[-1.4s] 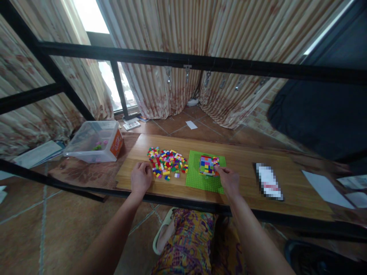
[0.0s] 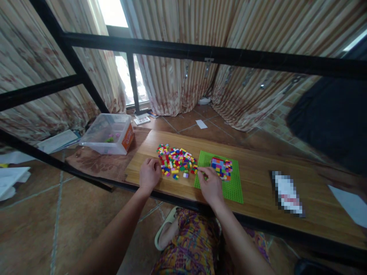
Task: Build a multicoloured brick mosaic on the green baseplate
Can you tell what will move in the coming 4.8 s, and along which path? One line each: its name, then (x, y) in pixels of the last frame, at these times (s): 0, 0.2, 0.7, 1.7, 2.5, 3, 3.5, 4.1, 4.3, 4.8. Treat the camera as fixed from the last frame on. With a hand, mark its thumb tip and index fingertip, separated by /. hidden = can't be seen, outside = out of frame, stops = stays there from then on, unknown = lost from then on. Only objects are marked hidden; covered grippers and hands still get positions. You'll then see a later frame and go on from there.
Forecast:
small red brick: hidden hidden hidden hidden (205, 175) (231, 172) (227, 167) (230, 167) stops
right hand: (199, 171)/(196, 170) (195, 168)/(192, 167) (192, 167)/(188, 165) (178, 160)/(174, 159) (208, 177)/(204, 175) (233, 172)/(231, 174) (230, 170)/(225, 169) (231, 168)/(228, 169) (230, 168)/(227, 170) (232, 165)/(229, 171)

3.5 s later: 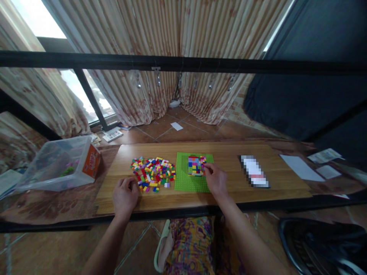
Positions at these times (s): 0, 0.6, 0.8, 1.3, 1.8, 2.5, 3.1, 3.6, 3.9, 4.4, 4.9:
right hand: (206, 167)/(202, 167) (206, 165)/(205, 167) (205, 165)/(204, 168) (206, 163)/(206, 168) (206, 161)/(206, 162) (213, 161)/(208, 163) (192, 155)/(196, 149) (191, 157)/(193, 156) (191, 160)/(193, 160) (191, 160)/(193, 160) (185, 162)/(188, 156)

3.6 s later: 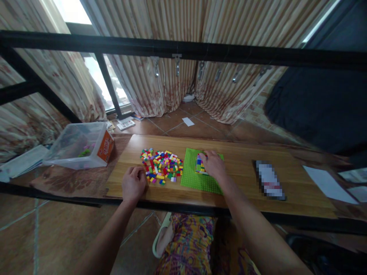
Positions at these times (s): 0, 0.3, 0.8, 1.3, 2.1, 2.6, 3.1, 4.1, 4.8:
small yellow brick: hidden hidden hidden hidden hidden (165, 177) (197, 183) (217, 169) (216, 169)
right hand: (201, 154)/(203, 154) (201, 157)/(203, 157) (201, 157)/(203, 158) (194, 159)/(198, 153) (159, 171)/(157, 170) (165, 177)/(163, 177) (198, 185)/(194, 179) (219, 170)/(216, 170) (214, 169)/(216, 169)

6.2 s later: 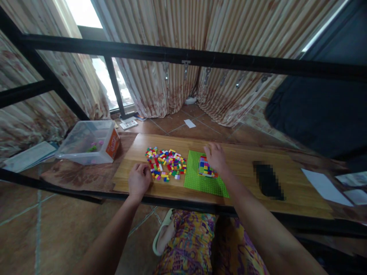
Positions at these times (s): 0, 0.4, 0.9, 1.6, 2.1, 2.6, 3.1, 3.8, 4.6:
small white brick: hidden hidden hidden hidden hidden (182, 172) (210, 180) (225, 175) (218, 171)
right hand: (206, 146)/(208, 144) (202, 150)/(207, 146) (175, 169)/(170, 166) (183, 165)/(178, 163) (182, 168)/(179, 166) (181, 175)/(181, 171) (208, 180)/(208, 178) (223, 175)/(223, 176) (219, 171)/(216, 170)

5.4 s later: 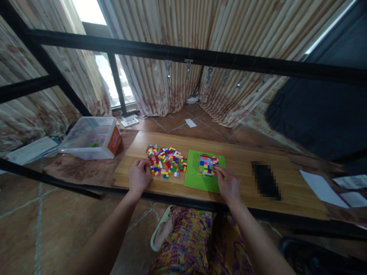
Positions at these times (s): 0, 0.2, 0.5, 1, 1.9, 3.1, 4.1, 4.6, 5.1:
right hand: (218, 171)/(213, 169) (216, 172)/(212, 169) (192, 174)/(187, 173) (171, 174)/(167, 172) (169, 165)/(166, 168) (222, 166)/(218, 169) (226, 165)/(217, 170) (220, 164)/(216, 170) (221, 165)/(217, 171)

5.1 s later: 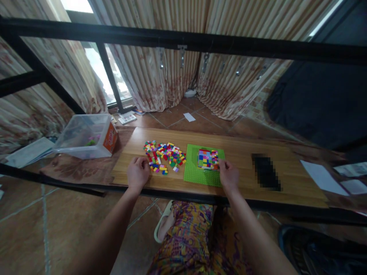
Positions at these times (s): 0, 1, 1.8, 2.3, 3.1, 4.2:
small orange-yellow brick: hidden hidden (211, 172) (214, 164) (213, 164) (215, 160)
right hand: (221, 159)/(217, 165) (168, 162)/(170, 163) (212, 174)/(210, 173) (216, 165)/(214, 165) (214, 164)/(212, 166) (217, 164)/(214, 162)

